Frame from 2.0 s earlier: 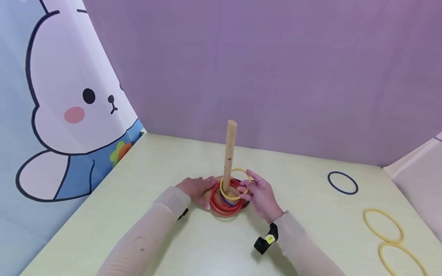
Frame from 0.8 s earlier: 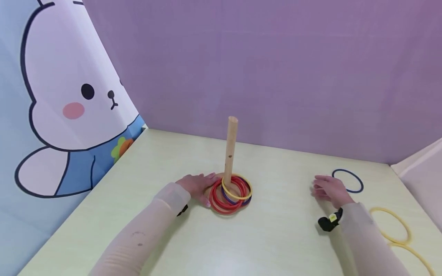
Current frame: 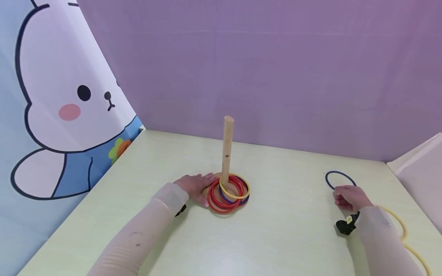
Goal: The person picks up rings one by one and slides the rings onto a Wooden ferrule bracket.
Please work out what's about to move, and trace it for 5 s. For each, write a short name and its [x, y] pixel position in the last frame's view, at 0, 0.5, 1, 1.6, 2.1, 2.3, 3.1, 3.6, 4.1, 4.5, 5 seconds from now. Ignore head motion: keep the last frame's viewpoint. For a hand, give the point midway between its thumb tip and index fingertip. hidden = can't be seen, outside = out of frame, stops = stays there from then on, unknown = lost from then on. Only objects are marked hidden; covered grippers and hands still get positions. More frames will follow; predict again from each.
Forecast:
blue ring: [340, 182] [319, 191] [304, 218] [302, 219] [295, 217] [292, 218] [287, 211] [288, 184] [290, 153] [288, 140] [277, 129]
right hand: [335, 192] [328, 203] [310, 209] [310, 213] [303, 210] [299, 211] [296, 200] [298, 175] [306, 146] [304, 137] [294, 132]

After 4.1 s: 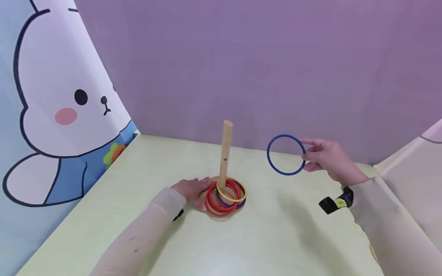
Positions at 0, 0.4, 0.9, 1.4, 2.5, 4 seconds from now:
blue ring: [287, 155] [285, 143] [276, 132] [246, 127] [243, 129] [227, 185]
right hand: [300, 149] [299, 140] [290, 135] [262, 132] [258, 133] [240, 184]

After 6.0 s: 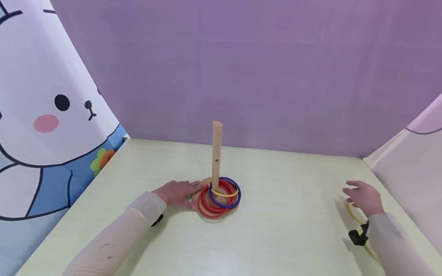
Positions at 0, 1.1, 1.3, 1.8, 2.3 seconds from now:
yellow ring: [365, 214] [365, 213] [357, 212] [328, 208] hidden
right hand: [345, 186] [373, 220] [365, 217] [337, 209] unknown

